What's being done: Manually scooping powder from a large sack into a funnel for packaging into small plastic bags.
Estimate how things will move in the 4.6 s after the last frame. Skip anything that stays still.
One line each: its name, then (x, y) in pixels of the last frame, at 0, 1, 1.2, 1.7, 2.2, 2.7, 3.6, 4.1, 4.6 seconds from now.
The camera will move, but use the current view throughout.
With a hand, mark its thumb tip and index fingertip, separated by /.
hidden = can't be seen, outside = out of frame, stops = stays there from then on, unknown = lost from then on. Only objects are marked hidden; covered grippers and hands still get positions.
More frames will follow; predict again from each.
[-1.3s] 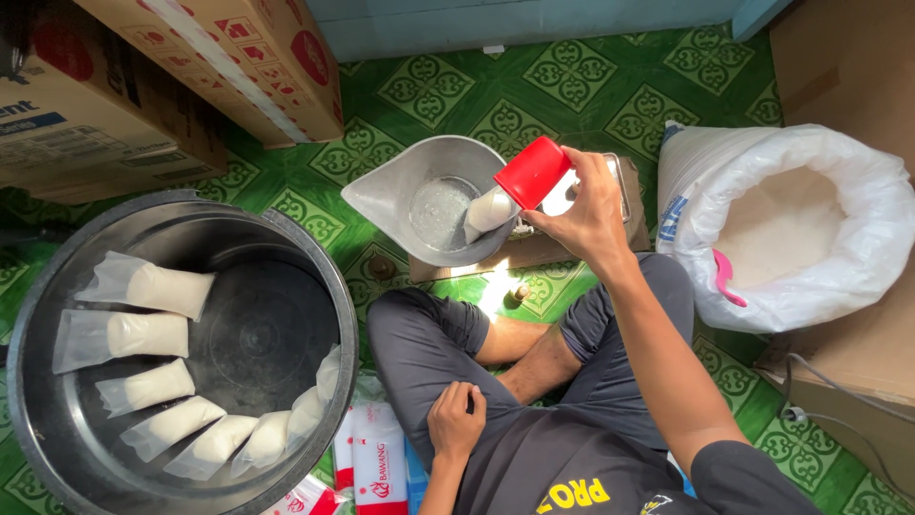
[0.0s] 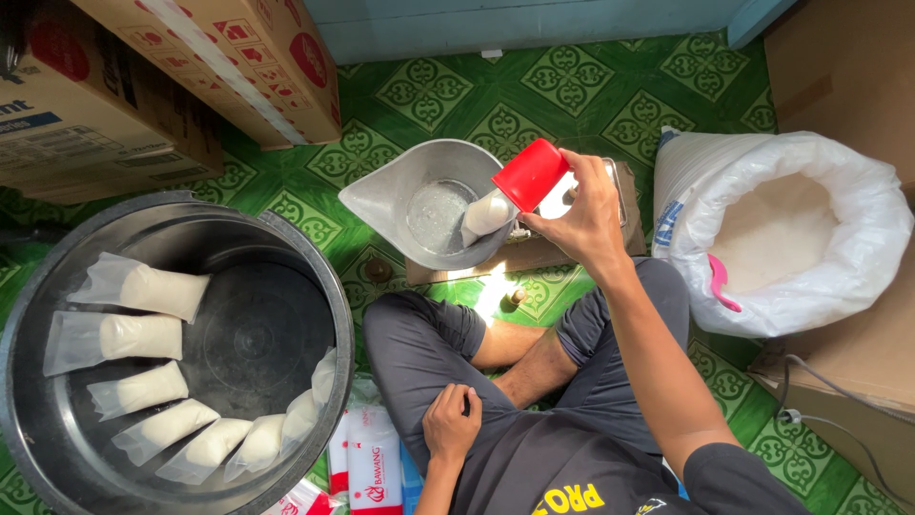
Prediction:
red plastic cup: (530, 175) (529, 175) (529, 175) (537, 176) (594, 176) (776, 182) (783, 235) (850, 236) (849, 231)
left hand: (468, 391)/(464, 406) (470, 391)/(466, 405) (470, 391)/(466, 403) (471, 389)/(468, 401) (473, 385)/(472, 397) (474, 373)/(475, 383) unknown
right hand: (524, 216)/(558, 152) (522, 216)/(557, 152) (522, 218)/(558, 152) (530, 215)/(566, 156) (596, 211)/(630, 168) (765, 210)/(812, 183) (764, 249)/(798, 238) (837, 243)/(858, 250) (850, 251)/(870, 244)

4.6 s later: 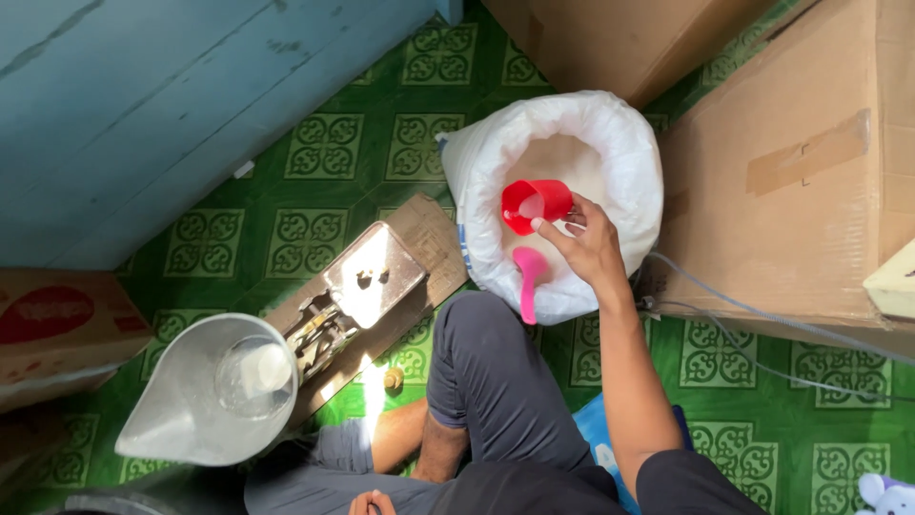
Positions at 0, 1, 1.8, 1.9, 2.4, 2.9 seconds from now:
red plastic cup: (536, 205) (239, 353) (208, 372) stops
left hand: (375, 493)/(377, 499) outside outside stops
right hand: (539, 228)/(566, 198) (263, 387)/(255, 317) (237, 403)/(209, 343) stops

